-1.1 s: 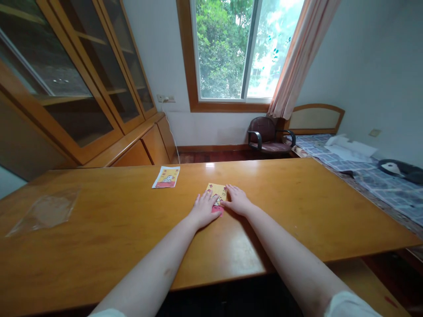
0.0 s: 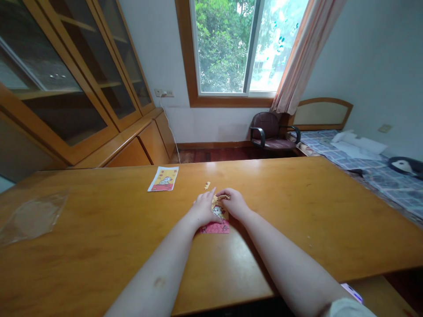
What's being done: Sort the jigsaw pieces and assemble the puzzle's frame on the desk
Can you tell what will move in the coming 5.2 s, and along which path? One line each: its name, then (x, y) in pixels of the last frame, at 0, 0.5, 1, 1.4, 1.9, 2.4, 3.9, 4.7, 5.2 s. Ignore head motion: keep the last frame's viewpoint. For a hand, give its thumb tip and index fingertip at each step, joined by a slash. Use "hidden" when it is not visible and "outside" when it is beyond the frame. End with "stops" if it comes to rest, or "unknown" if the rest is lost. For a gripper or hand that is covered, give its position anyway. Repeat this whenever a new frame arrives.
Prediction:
yellow and pink jigsaw puzzle pieces: (217, 214) (213, 219) (214, 209) (218, 207) (215, 206) (214, 203) (210, 210) stops
single yellow jigsaw piece: hidden (229, 256) (229, 256) (243, 287) hidden hidden hidden hidden hidden
left hand: (221, 224)/(216, 191) (214, 217)/(215, 205) (216, 224)/(214, 201) (217, 218)/(212, 197) (213, 224)/(211, 197) (212, 214)/(214, 207) (210, 194)/(213, 188) (201, 190)/(201, 190) (199, 193)/(201, 190)
right hand: (223, 201)/(216, 196) (218, 233)/(213, 200) (216, 227)/(218, 198) (244, 290)/(237, 289) (219, 211)/(223, 195) (217, 206)/(217, 204) (214, 194)/(209, 191) (208, 186)/(207, 187) (210, 189)/(208, 190)

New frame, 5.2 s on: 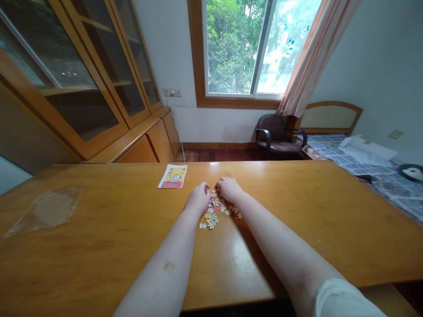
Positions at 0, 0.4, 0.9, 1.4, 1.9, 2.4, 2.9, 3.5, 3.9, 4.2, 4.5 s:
left hand: (208, 191)/(210, 188) (215, 194)/(217, 193) (216, 210)/(213, 203) (216, 210)/(215, 202) (214, 204)/(217, 203) (222, 198)/(225, 198) (217, 207)/(218, 203) (222, 197)/(224, 195) stops
right hand: (219, 188)/(216, 189) (218, 194)/(218, 193) (234, 214)/(233, 212) (234, 216)/(232, 212) (234, 202)/(229, 202) (227, 199)/(227, 197) (222, 203)/(219, 198) (225, 198)/(225, 198) (228, 199)/(227, 197) (229, 199)/(227, 198) (226, 201)/(225, 202)

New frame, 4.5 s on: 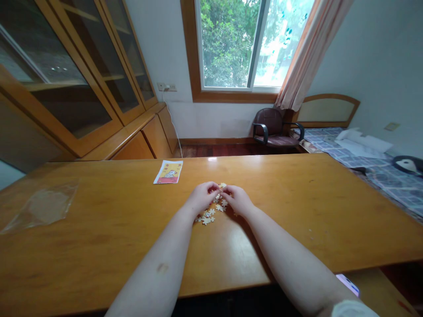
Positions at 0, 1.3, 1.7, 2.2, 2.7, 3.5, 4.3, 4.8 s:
yellow and pink jigsaw puzzle pieces: (215, 203) (212, 199) (215, 199) (213, 192) (215, 195) (219, 196) (220, 194) (220, 192)
left hand: (218, 190)/(219, 189) (205, 200)/(206, 192) (200, 220)/(195, 189) (210, 194)/(213, 188) (209, 187)/(211, 188) (217, 180)/(220, 179) (223, 195)/(220, 180) (194, 189)/(191, 177)
right hand: (221, 194)/(220, 195) (219, 194)/(219, 193) (229, 223)/(230, 188) (211, 197)/(213, 190) (221, 186)/(221, 189) (217, 183)/(213, 184) (219, 196)/(218, 181) (240, 192)/(241, 177)

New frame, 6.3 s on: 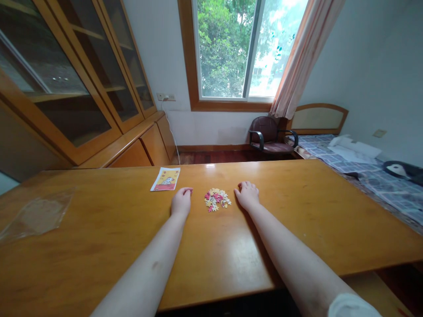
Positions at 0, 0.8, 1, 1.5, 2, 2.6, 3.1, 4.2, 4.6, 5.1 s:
left hand: (191, 192)/(194, 188) (210, 188)/(215, 187) (211, 189)/(217, 188) (211, 186)/(212, 189) (202, 185)/(204, 187) (206, 189)/(211, 191) (206, 189)/(210, 184) (207, 189)/(212, 184) (210, 189)/(211, 184) (212, 190)/(213, 185)
right hand: (236, 189)/(238, 187) (215, 191)/(215, 190) (217, 190)/(217, 191) (218, 186)/(217, 187) (216, 190)/(215, 192) (217, 186)/(215, 189) (221, 180)/(218, 188) (220, 182)/(217, 184) (221, 180)/(218, 188) (224, 177)/(221, 188)

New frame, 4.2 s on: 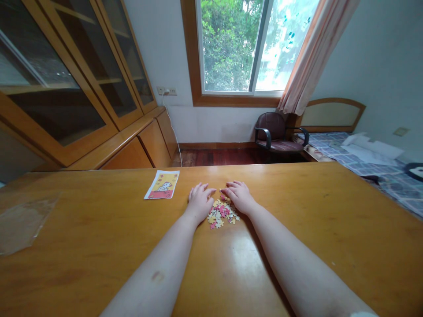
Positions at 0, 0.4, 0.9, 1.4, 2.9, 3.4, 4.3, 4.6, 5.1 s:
left hand: (210, 198)/(216, 191) (213, 197)/(214, 190) (215, 198)/(216, 191) (212, 198)/(217, 194) (209, 200)/(219, 200) (213, 199)/(220, 199) (223, 210)/(225, 205) (217, 198)/(220, 193) (205, 193)/(210, 192)
right hand: (225, 189)/(222, 190) (227, 187)/(222, 196) (230, 184)/(227, 197) (228, 186)/(226, 198) (227, 188)/(225, 198) (226, 189)/(226, 200) (228, 187)/(227, 199) (228, 187)/(227, 199) (225, 192)/(225, 202)

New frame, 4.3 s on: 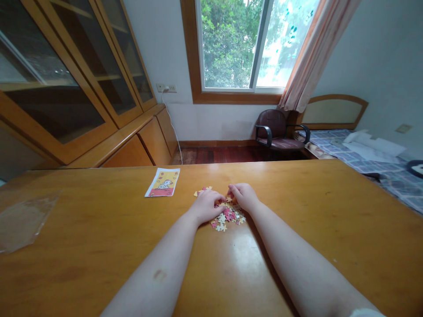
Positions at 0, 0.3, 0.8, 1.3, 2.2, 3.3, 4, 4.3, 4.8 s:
left hand: (224, 207)/(226, 203) (218, 195)/(220, 191) (206, 191)/(211, 190) (207, 194)/(215, 189) (213, 200)/(222, 197) (210, 197)/(219, 191) (209, 197)/(219, 198) (212, 197)/(218, 192) (217, 197)/(218, 195)
right hand: (229, 185)/(228, 196) (229, 185)/(228, 196) (226, 190)/(226, 199) (224, 191)/(217, 190) (228, 185)/(224, 191) (226, 189)/(220, 192) (227, 187)/(224, 195) (227, 188)/(225, 191) (223, 192)/(221, 196)

